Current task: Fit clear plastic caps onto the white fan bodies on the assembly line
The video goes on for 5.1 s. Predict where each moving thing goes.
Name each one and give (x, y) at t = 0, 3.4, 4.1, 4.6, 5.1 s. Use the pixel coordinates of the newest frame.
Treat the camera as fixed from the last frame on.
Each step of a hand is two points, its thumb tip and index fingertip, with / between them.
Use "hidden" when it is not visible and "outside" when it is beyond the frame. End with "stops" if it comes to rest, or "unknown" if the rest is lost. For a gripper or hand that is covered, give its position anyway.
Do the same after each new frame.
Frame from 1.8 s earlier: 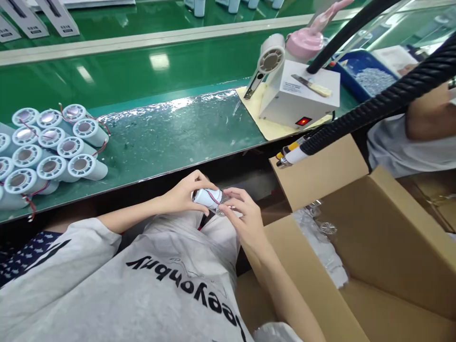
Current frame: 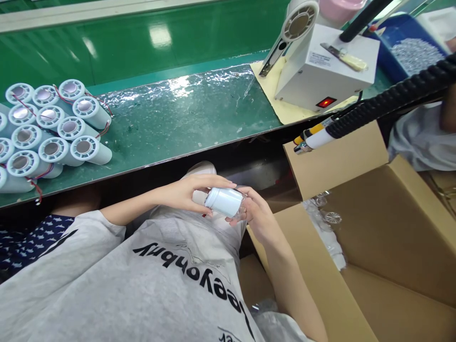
pale blue-white cylindrical fan body: (224, 201) (200, 25) stops
pale blue-white cylindrical fan body: (90, 150) (152, 167) (215, 189) (221, 188) (222, 196)
clear plastic cap: (239, 207) (217, 29) stops
clear plastic cap: hidden (282, 199) (229, 194) (236, 195) (239, 201)
left hand: (214, 218)/(239, 189) (149, 152)/(155, 160) (219, 207)/(225, 181) (219, 202)/(229, 176) (215, 214)/(236, 183)
right hand: (241, 195)/(232, 195) (258, 200)/(253, 181) (231, 191)/(228, 201) (224, 203)/(227, 188) (226, 212)/(232, 190)

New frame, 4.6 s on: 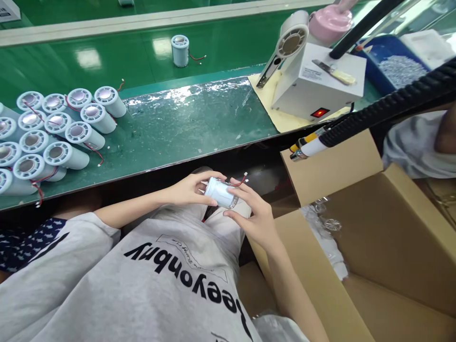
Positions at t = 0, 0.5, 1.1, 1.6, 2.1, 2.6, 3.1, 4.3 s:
pale blue-white cylindrical fan body: (220, 193) (222, 201) (254, 172) (273, 162) (260, 173) (237, 203) (234, 210) (229, 209)
clear plastic cap: (235, 199) (238, 206) (256, 185) (265, 175) (258, 185) (247, 213) (246, 218) (240, 217)
left hand: (218, 207)/(229, 181) (215, 218)/(235, 188) (258, 177)/(262, 158) (280, 165)/(279, 152) (258, 180)/(261, 160) (227, 220)/(253, 192) (221, 229)/(253, 200) (222, 225)/(242, 198)
right hand: (224, 207)/(226, 193) (226, 216)/(231, 195) (254, 186)/(265, 177) (269, 176)/(276, 169) (256, 190)/(268, 175) (239, 222)/(250, 200) (249, 222)/(247, 205) (245, 204)/(231, 211)

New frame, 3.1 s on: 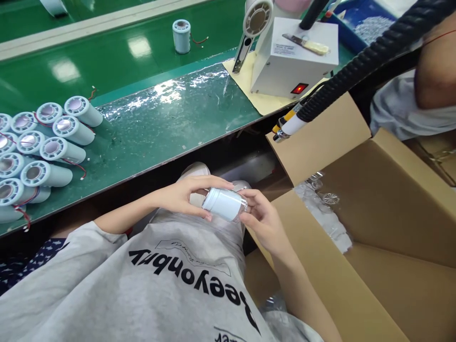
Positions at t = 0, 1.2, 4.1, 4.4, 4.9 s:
pale blue-white cylindrical fan body: (223, 203) (220, 203) (186, 37) stops
pale blue-white cylindrical fan body: (73, 129) (73, 129) (158, 172) (196, 191) (209, 195)
clear plastic cap: (241, 208) (236, 208) (187, 47) stops
clear plastic cap: hidden hidden hidden (222, 181) (222, 199)
left hand: (212, 224)/(239, 190) (212, 220)/(229, 190) (149, 156)/(167, 167) (209, 192)/(210, 189) (210, 213)/(222, 185)
right hand: (236, 212)/(236, 196) (233, 195)/(222, 204) unknown

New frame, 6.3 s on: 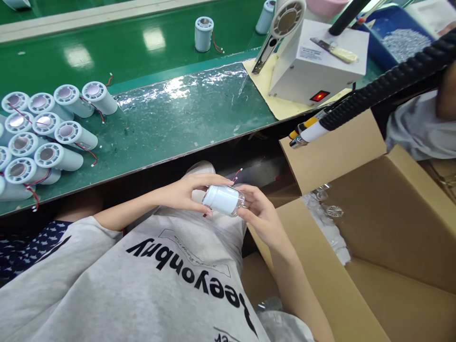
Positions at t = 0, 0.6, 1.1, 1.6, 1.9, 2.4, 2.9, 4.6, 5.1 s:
pale blue-white cylindrical fan body: (222, 199) (271, 162) (277, 157) (246, 198) (243, 202) (240, 206) (237, 201) hidden (192, 33)
clear plastic cap: (239, 203) (272, 177) (279, 171) (263, 207) (259, 210) (256, 213) (252, 207) hidden (193, 46)
left hand: (214, 218)/(236, 186) (272, 162)/(272, 149) (271, 163)/(273, 146) (229, 214)/(259, 187) (227, 218)/(257, 190) (224, 224)/(254, 195) (229, 217)/(248, 189) unknown
right hand: (235, 208)/(234, 191) (269, 176)/(270, 168) (269, 173)/(274, 165) (251, 213)/(253, 192) (259, 209)/(252, 195) (265, 197)/(241, 205) (261, 208)/(234, 198) (318, 201)/(314, 200) unknown

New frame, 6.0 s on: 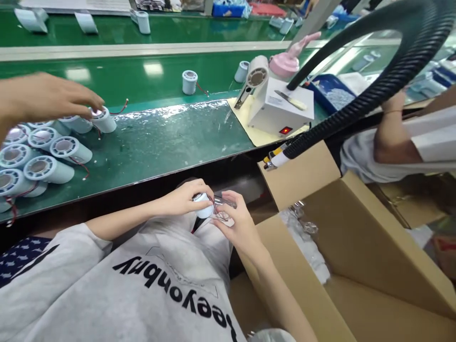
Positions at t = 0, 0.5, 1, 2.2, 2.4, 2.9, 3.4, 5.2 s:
pale blue-white cylindrical fan body: (203, 204) (208, 209) (212, 209) (213, 213) (215, 214) (214, 216) (216, 218) (189, 80)
clear plastic cap: (224, 210) (220, 214) (226, 217) (228, 221) (229, 223) (228, 221) (229, 223) (190, 87)
left hand: (213, 204)/(214, 202) (208, 227)/(219, 203) (210, 224)/(222, 197) (205, 231)/(226, 203) (205, 232)/(227, 203) (206, 231)/(224, 206) (206, 234)/(226, 203) (92, 153)/(81, 145)
right hand: (213, 214)/(213, 214) (224, 204)/(227, 215) (216, 225)/(220, 209) (228, 211)/(222, 208) (233, 205)/(220, 214) (232, 203)/(209, 222) (217, 232)/(216, 209) unknown

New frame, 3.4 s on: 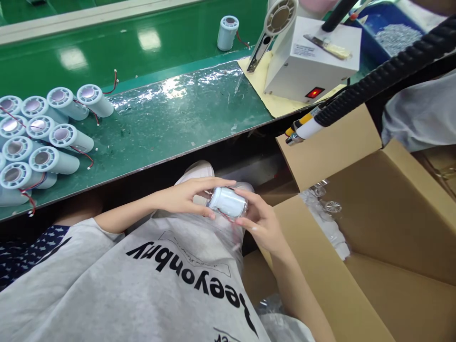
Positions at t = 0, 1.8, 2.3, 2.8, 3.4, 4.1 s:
pale blue-white cylindrical fan body: (228, 202) (188, 38) stops
pale blue-white cylindrical fan body: (71, 138) (68, 147) (83, 134) (146, 163) (206, 191) (221, 191)
clear plastic cap: (242, 206) (189, 49) stops
clear plastic cap: hidden hidden hidden hidden (260, 198) (235, 196)
left hand: (217, 220)/(238, 186) (92, 142)/(80, 135) (107, 142)/(109, 132) unknown

